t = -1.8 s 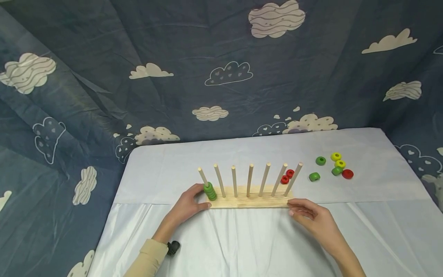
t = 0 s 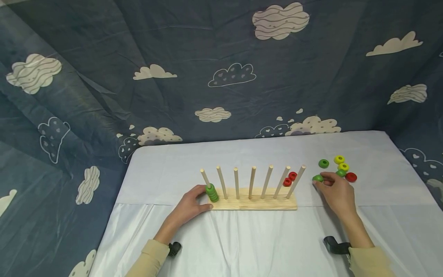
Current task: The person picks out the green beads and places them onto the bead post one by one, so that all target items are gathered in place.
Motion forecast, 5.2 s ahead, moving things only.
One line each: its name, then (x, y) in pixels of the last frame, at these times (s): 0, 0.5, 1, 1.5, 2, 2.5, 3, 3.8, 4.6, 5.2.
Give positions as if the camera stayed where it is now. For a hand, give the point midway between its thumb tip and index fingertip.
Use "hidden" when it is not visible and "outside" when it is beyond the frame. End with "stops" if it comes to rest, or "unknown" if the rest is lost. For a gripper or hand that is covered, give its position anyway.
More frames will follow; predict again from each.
green wooden bead: (318, 178) (320, 179) (324, 175) (324, 165) (322, 155) (311, 147) (292, 142) (258, 146) (228, 153) (207, 162)
right hand: (323, 179) (325, 179) (327, 173) (329, 165) (326, 155) (315, 148) (296, 144) (265, 151) (234, 156) (214, 164)

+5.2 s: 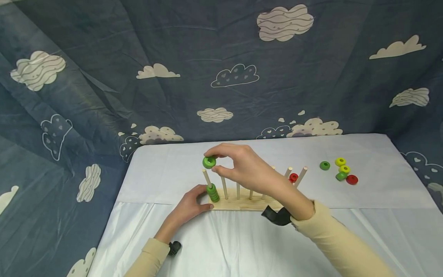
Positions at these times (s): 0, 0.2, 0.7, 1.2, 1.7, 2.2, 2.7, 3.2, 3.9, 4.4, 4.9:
green wooden bead: (209, 162) (207, 163) (203, 167) (204, 171) (210, 185) stops
right hand: (217, 164) (214, 166) (210, 170) (210, 173) (211, 171) (214, 178) (229, 198) (243, 207) (279, 215) (304, 209) (328, 202)

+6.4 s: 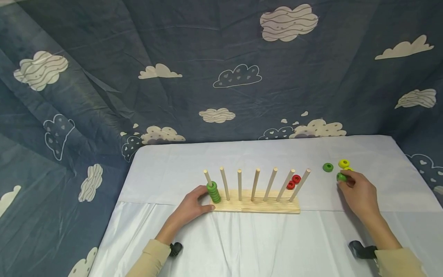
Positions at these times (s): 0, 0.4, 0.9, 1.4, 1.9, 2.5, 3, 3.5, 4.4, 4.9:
green wooden bead: (342, 177) (338, 178) (337, 178) (335, 180) (335, 181) (329, 180) (326, 178) (326, 172) (318, 155) (307, 150)
right hand: (346, 177) (342, 178) (341, 179) (339, 181) (338, 180) (332, 180) (329, 176) (330, 172) (322, 156) (312, 151)

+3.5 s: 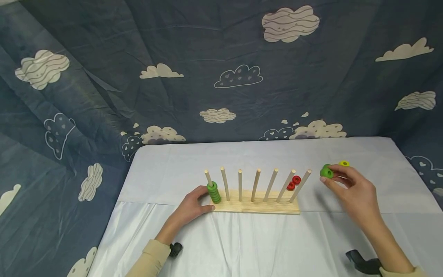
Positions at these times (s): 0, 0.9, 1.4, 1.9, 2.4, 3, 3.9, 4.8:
green wooden bead: (327, 173) (319, 156) (309, 150) (298, 149) (278, 152) (253, 156) (222, 161) (206, 167)
right hand: (330, 173) (322, 156) (312, 152) (303, 151) (283, 158) (259, 161) (228, 165) (212, 170)

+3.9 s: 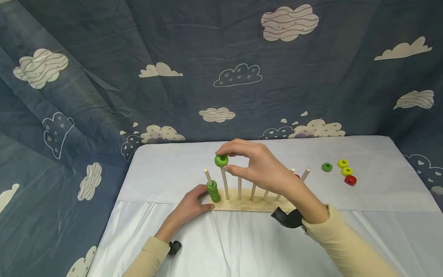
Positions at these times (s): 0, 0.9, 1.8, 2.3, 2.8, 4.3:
green wooden bead: (221, 160) (206, 166) (206, 173) (210, 181) stops
right hand: (228, 164) (211, 169) (212, 173) (215, 169) (224, 193) (285, 207)

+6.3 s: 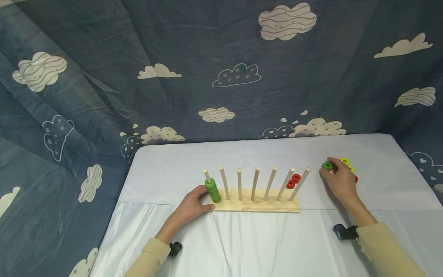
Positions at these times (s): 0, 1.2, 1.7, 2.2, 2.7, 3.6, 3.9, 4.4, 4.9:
green wooden bead: (327, 166) (324, 167) (322, 162) (319, 153) (314, 147) (282, 147) (271, 149) (252, 152) (238, 155)
right hand: (331, 164) (328, 168) (326, 162) (324, 153) (318, 147) (288, 152) (277, 153) (261, 156) (246, 158)

